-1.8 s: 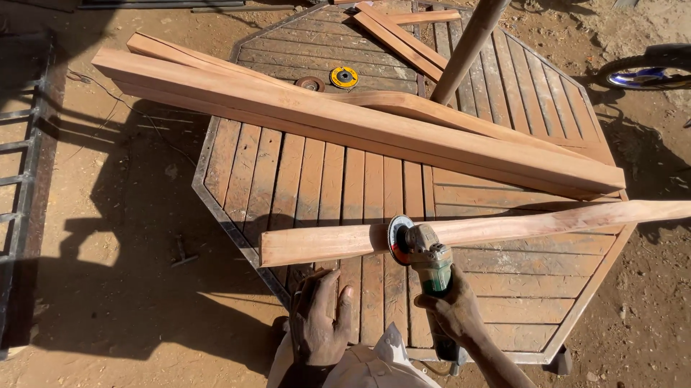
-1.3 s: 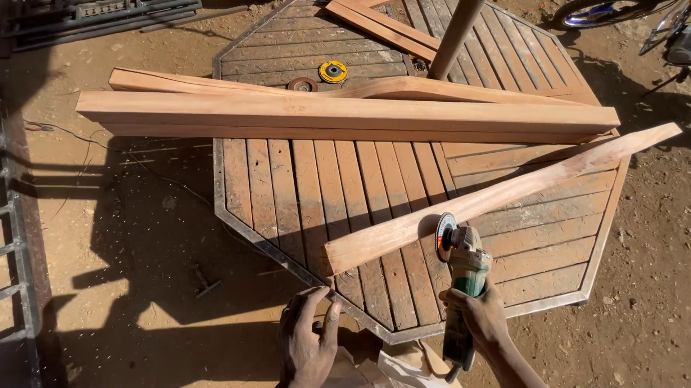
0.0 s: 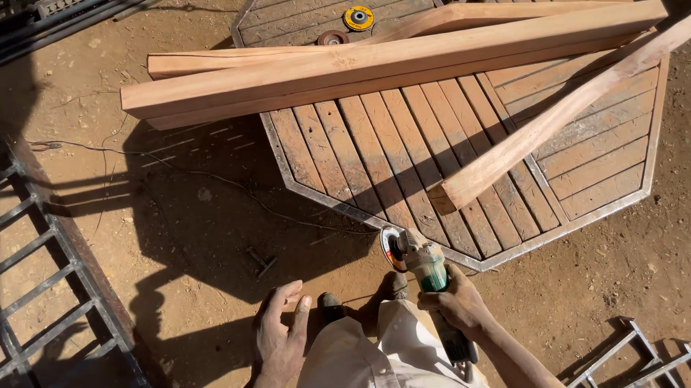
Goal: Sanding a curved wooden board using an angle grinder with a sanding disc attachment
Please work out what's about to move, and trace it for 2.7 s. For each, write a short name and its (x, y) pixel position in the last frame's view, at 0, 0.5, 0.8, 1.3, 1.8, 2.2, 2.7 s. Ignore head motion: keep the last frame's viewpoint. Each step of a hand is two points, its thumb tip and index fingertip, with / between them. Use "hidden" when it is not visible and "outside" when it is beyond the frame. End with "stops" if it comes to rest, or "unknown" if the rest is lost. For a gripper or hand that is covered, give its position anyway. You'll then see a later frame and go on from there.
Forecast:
green angle grinder: (432, 280) (375, 193) (358, 152) (389, 135) (401, 152) (402, 147) (412, 165)
left hand: (308, 299)/(305, 284) (362, 248)/(349, 240) (368, 209)/(344, 216) (345, 140)/(347, 134) (269, 74)/(268, 59) (274, 88)/(274, 59) (304, 128)/(298, 98)
right hand: (425, 298)/(437, 265) (362, 210)/(374, 191) (342, 159)/(351, 148) (363, 132)/(376, 141) (382, 139)/(390, 155) (402, 136)/(414, 155) (389, 171)/(407, 186)

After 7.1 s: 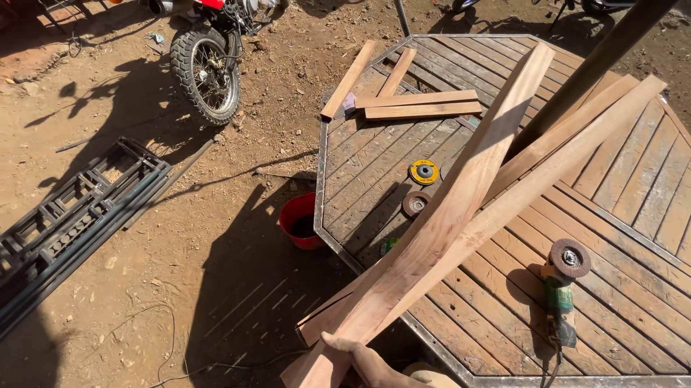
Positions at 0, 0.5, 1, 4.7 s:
curved wooden board: (459, 194) (414, 191) (409, 157) (346, 194)
straight wooden board: (502, 210) (502, 210) (502, 210) (574, 268)
right hand: (321, 333)/(319, 349) (395, 190)/(396, 204) (424, 228)/(411, 230) (577, 311)/(559, 318)

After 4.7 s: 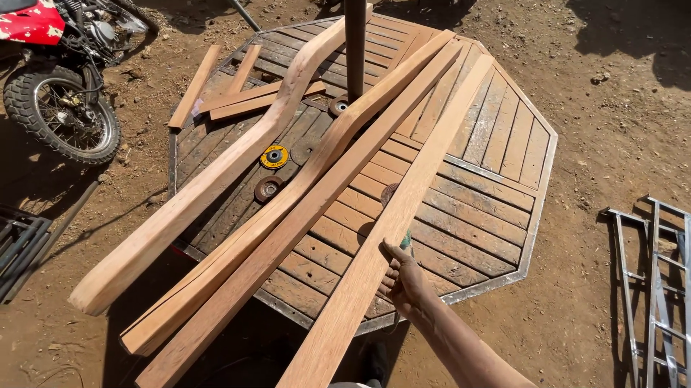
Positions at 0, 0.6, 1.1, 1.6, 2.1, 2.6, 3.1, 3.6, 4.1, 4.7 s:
green angle grinder: (405, 241) (402, 242) (406, 248) (458, 310) (474, 299) (506, 244) (495, 221) (457, 244) (441, 280) (425, 302)
straight wooden board: (402, 210) (387, 216) (368, 222) (363, 226) (419, 194) (436, 178) (440, 166) (435, 175) stops
right hand: (388, 247)/(382, 258) (395, 258)/(413, 252) (399, 260)/(402, 260) (455, 357)/(441, 331) (466, 316)/(454, 301) (509, 253)/(490, 252) (496, 227)/(481, 224) (447, 233)/(446, 237) (428, 273)/(430, 272) (408, 306)/(411, 304)

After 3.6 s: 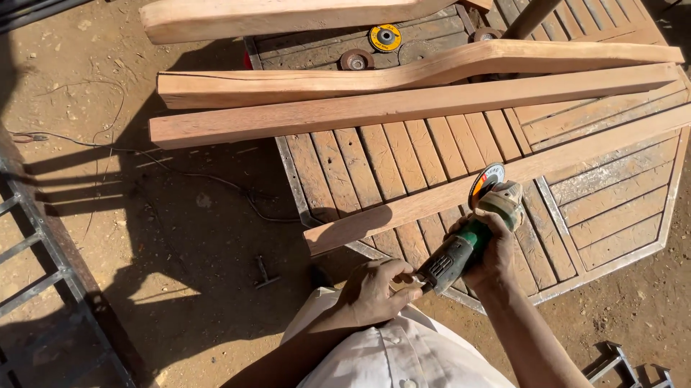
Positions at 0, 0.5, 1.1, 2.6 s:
green angle grinder: (473, 232) (429, 247) (399, 250) (319, 271)
left hand: (418, 291)/(410, 276) (395, 300)/(368, 292) (370, 302)/(353, 271) (337, 283)/(299, 271)
right hand: (476, 214)/(470, 218) (427, 229)/(428, 231) (385, 237)/(389, 238) (490, 190)/(502, 171)

